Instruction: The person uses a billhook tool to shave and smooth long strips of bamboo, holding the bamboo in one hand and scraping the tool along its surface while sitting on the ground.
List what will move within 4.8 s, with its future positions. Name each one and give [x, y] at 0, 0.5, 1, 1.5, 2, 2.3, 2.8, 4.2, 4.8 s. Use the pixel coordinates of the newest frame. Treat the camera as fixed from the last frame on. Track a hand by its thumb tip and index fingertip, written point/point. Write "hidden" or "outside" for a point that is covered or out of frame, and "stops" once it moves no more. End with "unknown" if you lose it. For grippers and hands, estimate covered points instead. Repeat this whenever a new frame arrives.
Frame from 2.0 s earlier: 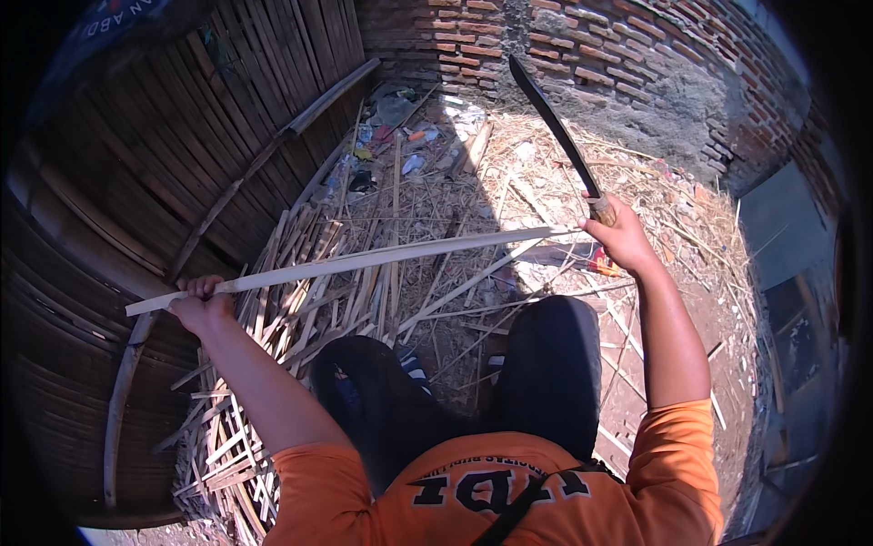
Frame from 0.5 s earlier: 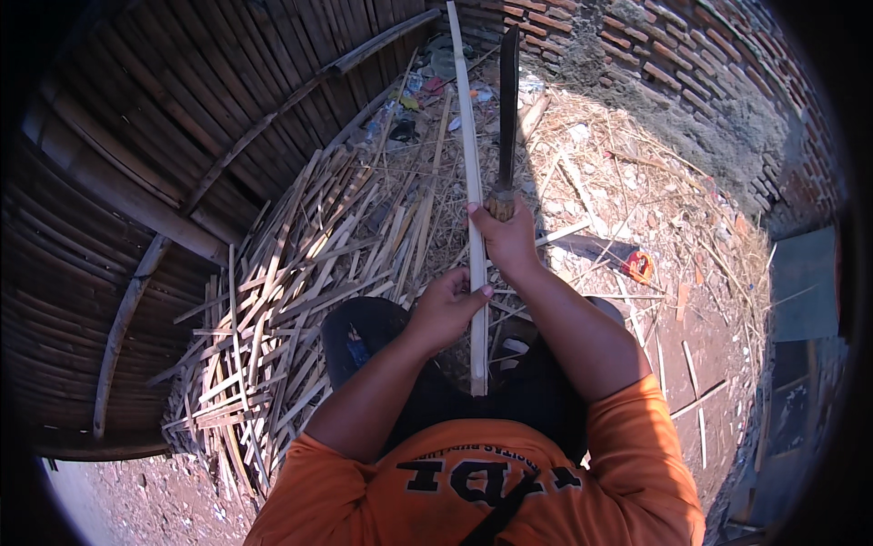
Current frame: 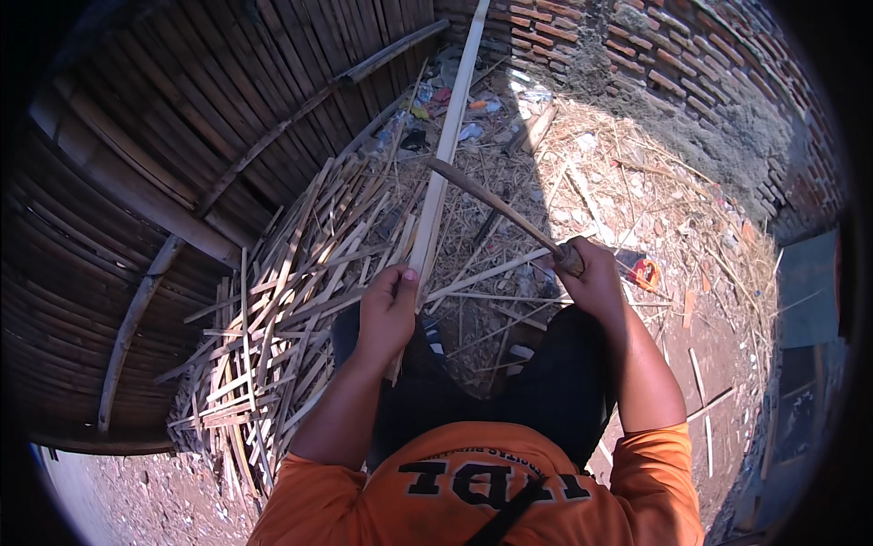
billhook with wooden handle: [507, 212] [526, 255] [517, 196] [480, 200] [459, 235] [456, 248] [449, 223] [425, 221] [438, 225]
long bamboo strip: [438, 184] [423, 190] [456, 239] [409, 266] [376, 236] [423, 246] [393, 191] [370, 197] [370, 203]
left hand: [412, 274]/[416, 272] [417, 300]/[412, 290] [417, 339]/[420, 331] [320, 349]/[346, 333] [242, 318]/[248, 261] [255, 341]/[295, 223] [238, 161]/[271, 101] [207, 165]/[249, 150] [203, 161]/[233, 151]
right hand: [554, 268]/[564, 253] [595, 287]/[599, 273] [573, 250]/[583, 241] [532, 238]/[533, 227] [487, 271]/[498, 259] [479, 283]/[494, 273] [477, 259]/[492, 253] [445, 257]/[460, 252] [455, 263]/[465, 257]

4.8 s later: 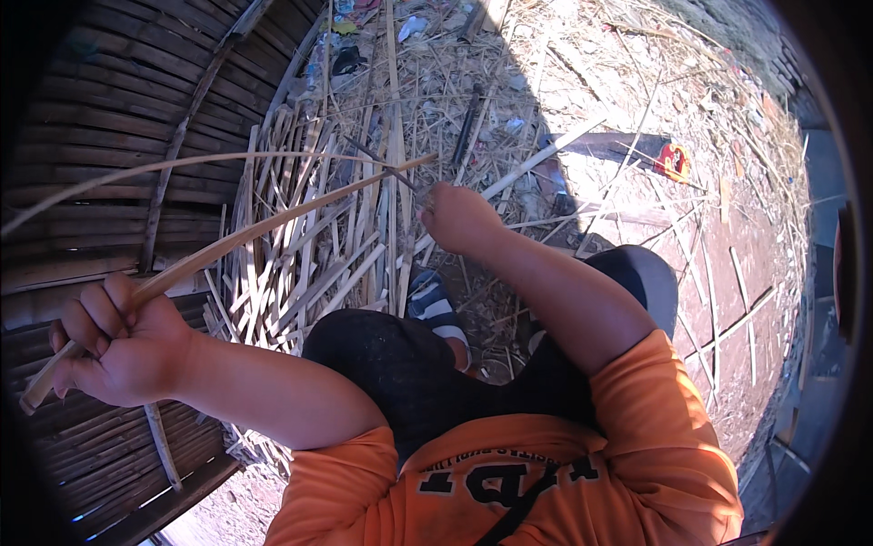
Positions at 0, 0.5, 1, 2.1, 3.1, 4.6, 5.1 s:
billhook with wooden handle: [391, 171] [393, 171] [364, 177] [365, 176] [391, 168] [368, 177] [414, 167]
left hand: [51, 387]/[63, 329] [50, 361]/[69, 312] [50, 357]/[68, 313] [66, 352]/[80, 314] [71, 342]/[86, 308] stops
right hand: [429, 216]/[442, 200] [438, 213]/[449, 202] [424, 216]/[436, 203] [404, 219]/[413, 201] [446, 210]/[446, 199] [420, 221]/[426, 205] [451, 216]/[460, 203]

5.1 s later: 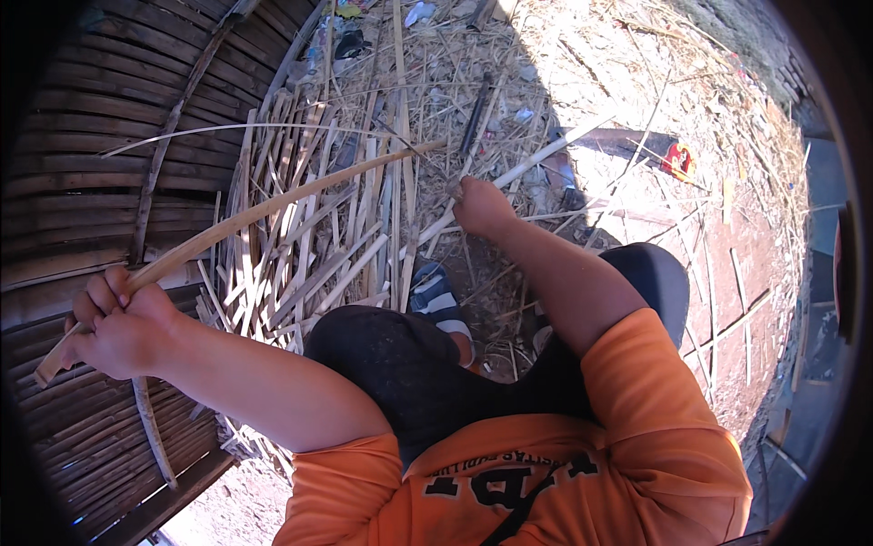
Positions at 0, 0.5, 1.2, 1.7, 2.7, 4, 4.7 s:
billhook with wooden handle: [420, 156] [441, 166] [399, 153] [415, 132] [420, 132] [505, 7] [643, 9]
long bamboo strip: [252, 214] [253, 263] [253, 246] [256, 239] [256, 248] [265, 191] [197, 238]
left hand: [53, 350]/[72, 311] [56, 407]/[71, 406] [81, 477]/[100, 473] [82, 484]/[98, 474] [79, 475]/[102, 472] [73, 433]/[65, 384] [75, 450]/[52, 411]
right hand: [459, 207]/[467, 194] [481, 208]/[485, 196] [450, 196]/[457, 179] [459, 183]/[468, 167] [456, 181]/[464, 162] [487, 123]/[492, 100] [584, 77]/[579, 55]

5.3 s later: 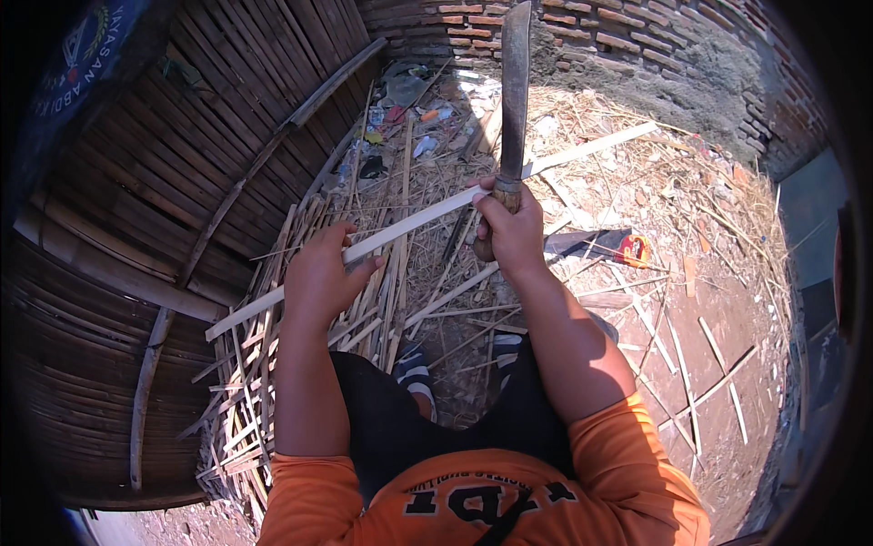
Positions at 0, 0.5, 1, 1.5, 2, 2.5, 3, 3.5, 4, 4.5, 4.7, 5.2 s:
billhook with wooden handle: [513, 130] [376, 224] [369, 221] [428, 163] [487, 128] [453, 148] [452, 139] [424, 181] [410, 208] [438, 162] [462, 147] [444, 162]
long bamboo strip: [430, 214] [392, 194] [379, 205] [394, 206] [396, 203] [394, 201] [398, 203] [391, 193] [399, 212] [398, 201] [397, 206] [404, 208]
left hand: [374, 255]/[348, 236] [347, 253]/[330, 261] [349, 259]/[331, 261] [374, 266]/[351, 267] [363, 260]/[341, 266] [364, 264]/[345, 266] [362, 269]/[342, 276] [359, 262]/[337, 267] [367, 264]/[347, 264] [364, 258]/[343, 262] [357, 249]/[339, 262] [361, 248]/[342, 265]
right hand: [478, 196]/[482, 185] [446, 241]/[444, 220] [437, 228]/[436, 211] [481, 208]/[485, 191] [514, 182]/[520, 175] [491, 202]/[497, 192] [498, 195]/[504, 180] [485, 217]/[490, 205] [474, 227]/[476, 212] [489, 206]/[495, 194] [495, 199]/[502, 189] [484, 213]/[493, 195]

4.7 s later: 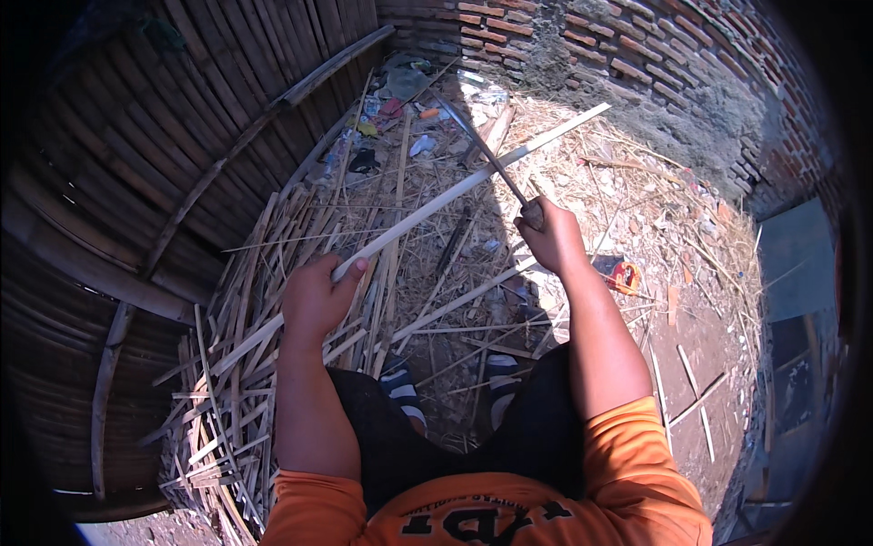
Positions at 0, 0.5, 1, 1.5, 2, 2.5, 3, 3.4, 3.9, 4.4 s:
billhook with wooden handle: [492, 160] [470, 174] [455, 181] [509, 151] [520, 148] [486, 163] [479, 160] [457, 169] [377, 263] [401, 224]
long bamboo strip: [416, 217] [424, 220] [421, 210] [426, 215] [427, 206] [430, 204] [427, 208] [420, 201] [421, 209] [426, 227]
left hand: [368, 264]/[339, 274] [372, 263]/[343, 278] [359, 254]/[337, 275] [362, 258]/[338, 280] [354, 257]/[329, 280] [381, 274]/[360, 281] [394, 279]/[366, 281] [397, 282]/[369, 279] [405, 276]/[377, 275] [413, 281]/[382, 267]
right hand: [521, 222]/[529, 212] [509, 235]/[518, 217] [507, 239]/[511, 219] [532, 216]/[541, 209] [538, 217]/[547, 212] [512, 228]/[521, 211] [492, 239]/[502, 222] [478, 253]/[486, 235] [453, 284]/[456, 259] [473, 265]/[476, 241]

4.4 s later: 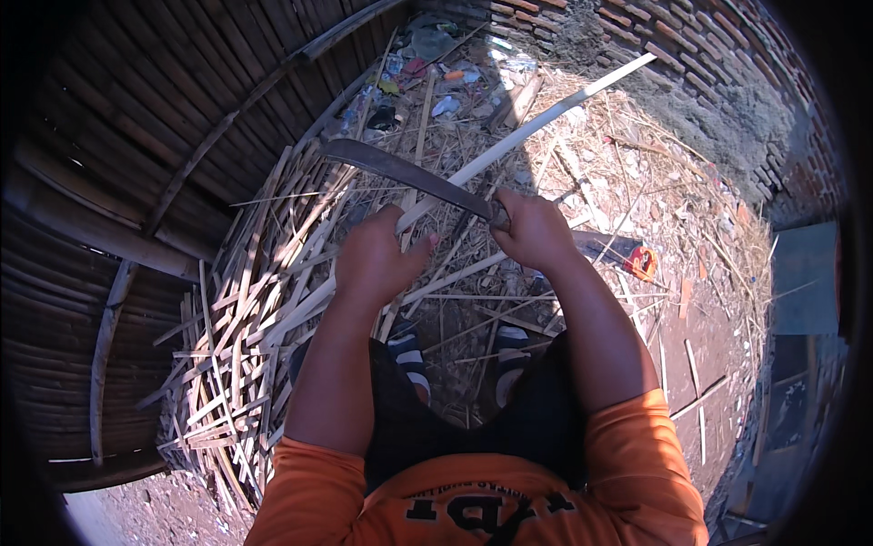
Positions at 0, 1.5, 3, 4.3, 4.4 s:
billhook with wooden handle: [423, 180] [538, 112] [515, 117] [573, 104] [572, 105]
long bamboo strip: [450, 184] [444, 185] [450, 164] [455, 156] [456, 159]
left hand: [433, 241]/[400, 225] [411, 237]/[376, 232] [396, 233]/[368, 223] [393, 223]/[360, 220] [394, 225]/[361, 221]
right hand: [497, 230]/[502, 205] [543, 189]/[555, 178] [548, 193]/[556, 185] [569, 182]/[576, 177] [566, 185]/[573, 178]

